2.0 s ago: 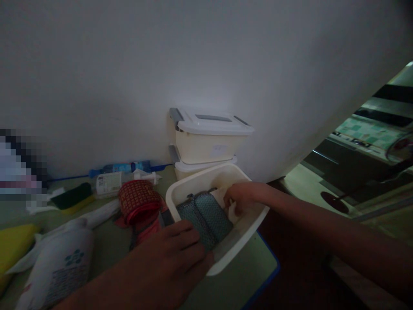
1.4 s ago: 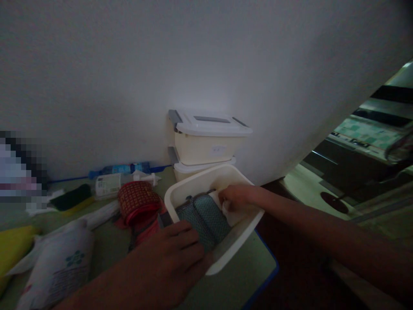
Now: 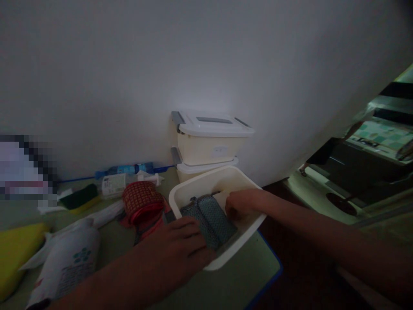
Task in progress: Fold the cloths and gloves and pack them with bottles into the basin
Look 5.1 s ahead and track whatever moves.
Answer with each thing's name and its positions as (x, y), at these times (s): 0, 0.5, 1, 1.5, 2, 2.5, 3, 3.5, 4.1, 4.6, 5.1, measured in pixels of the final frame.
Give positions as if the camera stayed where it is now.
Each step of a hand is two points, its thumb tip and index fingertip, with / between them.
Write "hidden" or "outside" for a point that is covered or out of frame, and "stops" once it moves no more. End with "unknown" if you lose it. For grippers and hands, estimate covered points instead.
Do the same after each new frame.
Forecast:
open cream plastic basin: (218, 217) (225, 210) stops
large white bottle with teal label: (68, 265) (68, 265) (68, 265) (68, 265) (68, 265) (68, 265) (68, 265) (78, 301) (109, 285) (97, 293) (97, 293)
white disposable glove: (105, 214) (105, 214) (105, 214) (105, 214) (105, 214) (105, 214) (78, 231) (84, 218) (66, 199) (75, 227) (53, 202)
red woven cylindrical container: (143, 203) (143, 203) (143, 203) (131, 205) (125, 211) (127, 207) (114, 209) stops
folded cream glove: (223, 201) (223, 205) (223, 208) (224, 213) stops
left hand: (205, 261)/(214, 264) (179, 244)/(196, 217) (59, 251)/(80, 221) (53, 238)/(64, 222) (46, 229)/(58, 214) (47, 239)/(68, 223) (45, 248)/(57, 236) (54, 223)/(54, 227) (4, 199)/(27, 192) (45, 229)/(53, 225) (12, 193)/(27, 184)
right hand: (238, 218)/(233, 221) (226, 209)/(226, 216) (134, 208)/(138, 213) (120, 225)/(134, 194) (117, 231)/(131, 194) (135, 221)/(129, 202) (74, 263)/(77, 236) (55, 285)/(65, 269) (98, 235)/(98, 227) (106, 228)/(104, 225) (108, 229)/(107, 226)

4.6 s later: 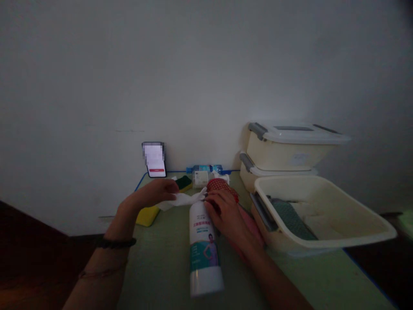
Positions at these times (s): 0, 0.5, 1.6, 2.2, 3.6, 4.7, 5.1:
white disposable glove: (181, 200) (175, 180) (178, 193) (183, 194) (204, 203) (179, 193) (180, 196)
left hand: (177, 195)/(177, 194) (171, 170)/(172, 167) (179, 180)/(180, 179) (183, 175)/(180, 174) (194, 196)/(188, 196) (170, 174)/(175, 177) (169, 175)/(172, 177)
right hand: (207, 204)/(204, 201) (206, 205)/(204, 203) (206, 206)/(203, 204) (211, 200)/(209, 191) (215, 196)/(220, 202) (215, 199)/(221, 183) (215, 201)/(227, 182)

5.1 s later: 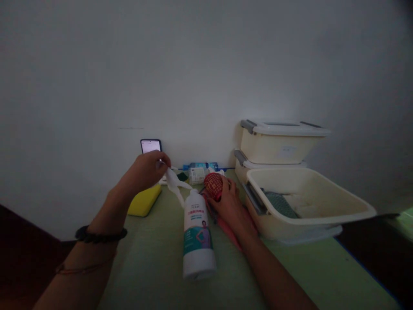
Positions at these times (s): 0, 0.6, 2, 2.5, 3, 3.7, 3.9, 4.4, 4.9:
large white bottle with teal label: (197, 235) (197, 235) (197, 236) (187, 213) (185, 195) (182, 203) (183, 201) (181, 204) (180, 203)
white disposable glove: (175, 183) (174, 207) (167, 213) stops
left hand: (165, 165)/(168, 168) (173, 193)/(179, 195) (208, 207)/(199, 212) (190, 192)/(191, 183) (184, 179)/(185, 170) (194, 155)/(188, 169) (197, 156)/(189, 173) (199, 163)/(198, 182) (196, 162)/(191, 179)
right hand: (210, 194)/(221, 176) (209, 190)/(210, 179) (214, 191)/(212, 180) (209, 184)/(205, 180) (180, 215)/(186, 196) (171, 227)/(184, 202) (170, 228)/(186, 200) (167, 233)/(183, 202) (166, 231)/(183, 200)

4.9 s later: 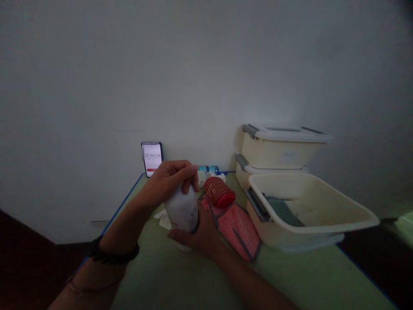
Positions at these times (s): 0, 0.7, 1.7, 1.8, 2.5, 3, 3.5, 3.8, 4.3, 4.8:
open cream plastic basin: (306, 211) (306, 211) (312, 215) (317, 216) (245, 253) (239, 245) (244, 236) (245, 237) (238, 238) (240, 236)
large white bottle with teal label: (183, 211) (194, 208) (328, 164) (336, 164) (260, 191) (234, 213) (232, 214) (232, 218) (226, 224) (226, 225)
left hand: (198, 169)/(193, 186) (190, 181)/(199, 165) (267, 193)/(255, 186) (261, 193)/(251, 183) (190, 207)/(187, 194) (185, 202)/(185, 203) (193, 195)/(191, 205) (199, 191)/(198, 192) (201, 194)/(203, 197) (201, 195)/(204, 194)
right hand: (167, 238)/(184, 205) (177, 231)/(193, 193) (311, 158)/(306, 156) (316, 159)/(311, 157) (247, 213)/(242, 171) (232, 236)/(219, 197) (234, 239)/(217, 202) (234, 244)/(218, 208) (229, 247)/(220, 211) (228, 248)/(217, 211)

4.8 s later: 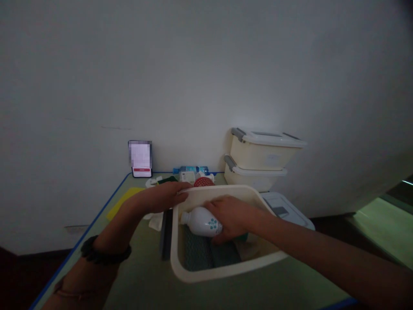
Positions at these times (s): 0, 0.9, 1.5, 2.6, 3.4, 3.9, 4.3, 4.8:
open cream plastic basin: (226, 232) (223, 233) (224, 232) (224, 232) (226, 232) (236, 222) (278, 207) (277, 208)
large white bottle with teal label: (214, 224) (211, 227) (213, 224) (220, 222) (279, 213) stops
left hand: (190, 195)/(193, 195) (191, 195)/(194, 195) (191, 195)/(196, 193) (190, 194)/(196, 192) (190, 203)/(186, 203) unknown
right hand: (214, 246)/(205, 211) (200, 243)/(183, 214) (219, 243)/(205, 212) (219, 240)/(209, 209) (238, 197)/(235, 189) (262, 184)/(253, 187) (288, 171)/(280, 179) (284, 179)/(286, 181)

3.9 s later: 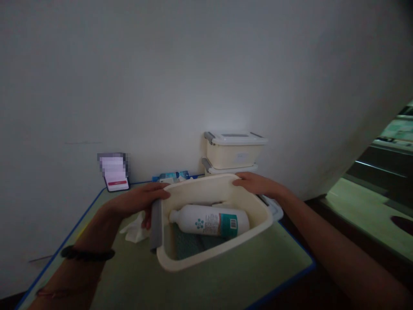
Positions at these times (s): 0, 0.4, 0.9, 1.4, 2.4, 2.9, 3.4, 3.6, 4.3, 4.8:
open cream plastic basin: (212, 220) (248, 200) (249, 201) (254, 199) stops
red woven cylindrical container: (180, 187) (180, 187) (180, 187) (180, 187) (175, 197) (183, 189) (191, 179) stops
pink cloth with grey trim: (147, 221) (147, 221) (147, 221) (205, 231) (178, 244) stops
small clear spray bottle: (167, 184) (167, 184) (167, 184) (167, 184) (167, 184) (167, 185) (171, 190) (168, 191) (145, 183) (135, 168)
crumpled white glove: hidden hidden hidden (188, 182) (188, 182) (188, 182) (186, 183) (183, 183) (176, 193) (179, 192)
right hand: (233, 182)/(227, 185) (255, 166)/(251, 174) (255, 174)/(258, 175) (203, 185)/(202, 181) (172, 211)/(179, 187) (168, 194)/(176, 191) (180, 190)/(178, 195) (179, 189)/(177, 193) (183, 185)/(179, 191) (166, 205)/(169, 200)

